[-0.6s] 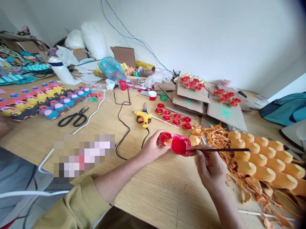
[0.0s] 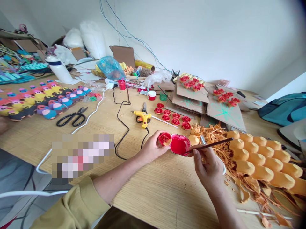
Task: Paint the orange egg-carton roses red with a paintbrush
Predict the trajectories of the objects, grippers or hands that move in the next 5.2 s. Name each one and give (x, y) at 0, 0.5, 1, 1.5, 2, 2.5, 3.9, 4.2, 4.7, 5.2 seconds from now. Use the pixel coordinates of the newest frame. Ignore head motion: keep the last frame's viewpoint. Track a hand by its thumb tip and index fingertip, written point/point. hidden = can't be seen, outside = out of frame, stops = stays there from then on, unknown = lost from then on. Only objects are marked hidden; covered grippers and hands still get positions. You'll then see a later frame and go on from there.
long dark paintbrush: (208, 146) (212, 147) (222, 148) (233, 172) (223, 176) (215, 177) (221, 182) (215, 181) (224, 180) (221, 176)
partly red egg-carton rose: (164, 139) (165, 140) (166, 140) (167, 142) stops
left hand: (172, 147)/(169, 136) (172, 147)/(169, 137) (173, 148)/(169, 138) (174, 150)/(171, 139) (178, 154)/(174, 140) (179, 154)/(173, 141) (177, 153)/(172, 140) stops
right hand: (195, 150)/(193, 150) (196, 150)/(194, 151) (200, 152)/(197, 151) (203, 160)/(199, 159) (194, 161)/(190, 160) (192, 161)/(186, 159) (193, 164)/(188, 161) (190, 163)/(185, 161) (195, 163)/(190, 161) (194, 161)/(190, 159)

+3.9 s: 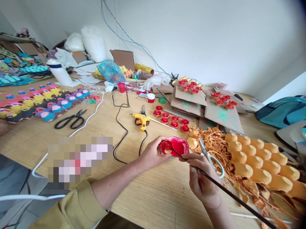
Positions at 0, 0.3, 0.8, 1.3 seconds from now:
long dark paintbrush: (219, 186) (213, 184) (222, 183) (219, 179)

